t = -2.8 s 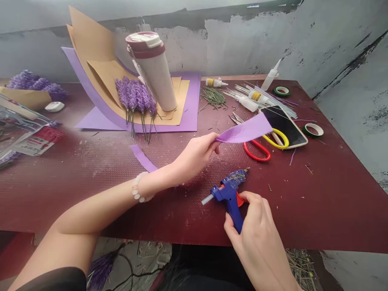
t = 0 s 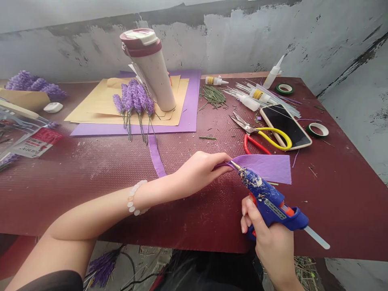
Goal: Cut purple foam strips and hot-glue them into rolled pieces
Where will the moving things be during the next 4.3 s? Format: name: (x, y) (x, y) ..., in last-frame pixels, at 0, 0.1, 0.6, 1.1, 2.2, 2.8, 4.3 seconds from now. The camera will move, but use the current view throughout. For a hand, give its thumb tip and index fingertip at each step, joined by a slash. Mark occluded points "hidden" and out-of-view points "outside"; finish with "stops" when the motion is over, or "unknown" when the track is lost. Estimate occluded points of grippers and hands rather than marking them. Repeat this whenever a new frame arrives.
blue hot glue gun: (271, 203) (271, 203) (271, 204) (276, 203) (284, 200) (287, 199) (280, 185)
purple foam strip: (247, 162) (247, 162) (247, 163) (248, 162) (247, 165) (247, 164) (225, 162)
left hand: (230, 169)/(232, 168) (230, 169)/(232, 168) (228, 167)/(232, 166) (230, 169)/(233, 167) (231, 170)/(242, 161) (226, 167)/(241, 162) (214, 170)/(208, 172)
right hand: (244, 198)/(243, 218) (244, 198)/(243, 219) (243, 200)/(246, 219) (246, 199)/(249, 217) (255, 194)/(258, 213) (259, 191)/(260, 209) (255, 190)/(267, 211)

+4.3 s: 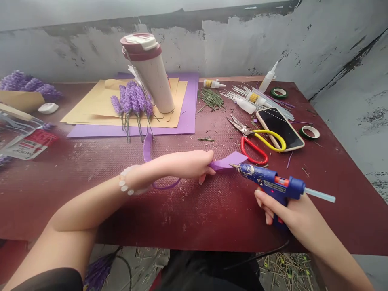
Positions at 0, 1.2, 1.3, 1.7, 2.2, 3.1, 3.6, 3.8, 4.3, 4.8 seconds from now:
blue hot glue gun: (275, 185) (252, 174) (253, 174) (255, 175) (261, 177) (263, 181) (271, 182) (274, 183) (280, 185) (290, 188)
purple foam strip: (223, 163) (217, 170) (217, 170) (218, 169) (219, 168) (220, 168) (221, 168) (222, 168) (223, 168) (221, 150)
left hand: (213, 171)/(208, 173) (210, 175)/(204, 177) (210, 174)/(204, 178) (210, 174)/(204, 177) (211, 174)/(204, 176) (212, 174)/(204, 175) (212, 174)/(204, 172) (212, 174)/(204, 171) (211, 173)/(204, 170) (211, 155)/(203, 155)
right hand: (252, 190)/(263, 210) (238, 181)/(250, 196) (239, 181)/(251, 197) (240, 181)/(249, 194) (245, 182)/(258, 197) (247, 185)/(258, 199) (255, 185)/(265, 206) (256, 186)/(267, 208) (261, 188)/(272, 210) (271, 190)/(272, 189)

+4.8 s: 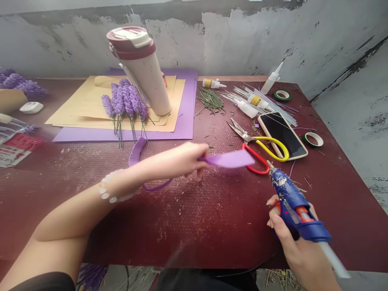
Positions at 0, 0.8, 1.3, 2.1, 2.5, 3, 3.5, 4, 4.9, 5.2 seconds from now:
blue hot glue gun: (294, 206) (237, 221) stops
purple foam strip: (221, 161) (266, 194) (271, 202) (271, 192) (270, 190) (263, 192) (254, 191) (249, 190) (248, 192) (246, 196)
left hand: (210, 166)/(202, 167) (242, 199)/(229, 198) (244, 195)/(229, 200) (240, 190)/(231, 195) (251, 215)/(240, 193) (242, 195)/(238, 189) (241, 198)/(240, 191) (237, 192)/(236, 190) (241, 192)/(243, 188) (240, 194)/(236, 199)
right hand: (274, 207)/(274, 204) (242, 190)/(242, 183) (251, 193)/(248, 194) (253, 188)/(256, 186) (255, 186)/(258, 187) (253, 189)/(260, 189) (258, 187)/(260, 186) (255, 186)/(259, 190) (250, 185)/(256, 190) (247, 189)/(248, 195)

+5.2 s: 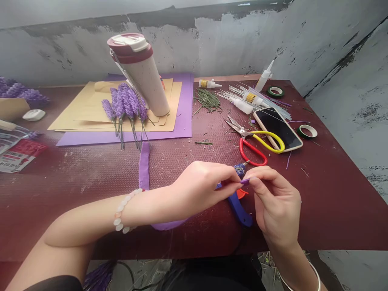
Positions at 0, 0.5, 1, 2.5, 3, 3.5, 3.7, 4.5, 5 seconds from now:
blue hot glue gun: (234, 200) (234, 200) (272, 198) (293, 219) (291, 217) (292, 217) (292, 217) (247, 193) (238, 209)
purple foam strip: (244, 183) (229, 160) (235, 170) (239, 172) (239, 172) (239, 173) (239, 173) (238, 170) (247, 189)
left hand: (238, 182)/(235, 187) (227, 162)/(228, 164) (238, 173)/(235, 168) (227, 173)/(236, 171) (225, 174)/(233, 172) (225, 174)/(232, 175) (225, 173)/(232, 175) (239, 172)/(230, 183) (245, 188)/(229, 202)
right hand: (245, 176)/(246, 181) (224, 203)/(242, 191) (256, 206)/(267, 195) (258, 210)/(257, 221) (255, 209)/(262, 230) (255, 209)/(262, 232) (257, 210)/(261, 234) (240, 196)/(244, 188) (246, 191)/(242, 185)

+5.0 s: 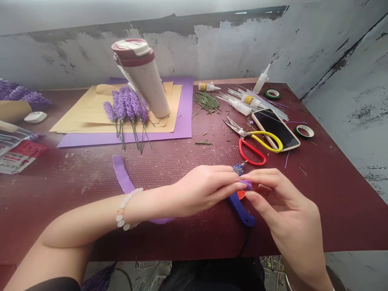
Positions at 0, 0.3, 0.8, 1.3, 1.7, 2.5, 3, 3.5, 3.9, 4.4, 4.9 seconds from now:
purple foam strip: (246, 185) (244, 184) (244, 184) (244, 184) (240, 186) (242, 184) (241, 178) (241, 179) (247, 183) (238, 189) (232, 160)
left hand: (244, 184)/(229, 199) (246, 186)/(230, 198) (244, 185)/(233, 198) (245, 186)/(232, 199) (243, 192)/(237, 203) (241, 190)/(233, 200) (237, 186)/(244, 190) (238, 189)/(243, 193) (242, 187)/(240, 195) (244, 181)/(236, 199) (230, 161)/(226, 177)
right hand: (246, 187)/(242, 181) (245, 182)/(244, 189) (245, 183)/(245, 184) (243, 185)/(243, 185) (250, 178)/(244, 174) (242, 184)/(244, 199) (258, 178)/(265, 179) (246, 184)/(242, 185) (245, 189)/(238, 190) (243, 189)/(244, 197) (246, 192)/(246, 201)

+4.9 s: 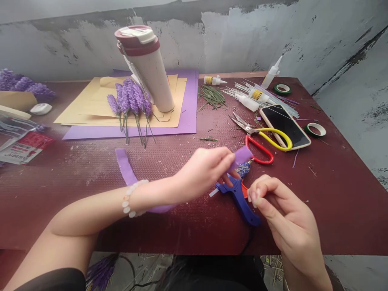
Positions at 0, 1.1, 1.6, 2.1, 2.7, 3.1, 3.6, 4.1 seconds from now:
purple foam strip: (239, 158) (306, 226) (269, 227) (266, 221) (267, 225) (273, 234) (230, 225) (219, 206)
left hand: (237, 158)/(233, 175) (294, 231)/(284, 255) (258, 220)/(256, 241) (263, 223)/(265, 221) (257, 225)/(262, 229) (269, 239)/(275, 242) (209, 220)/(222, 212) outside
right hand: (254, 191)/(254, 201) (304, 240)/(298, 247) outside unknown

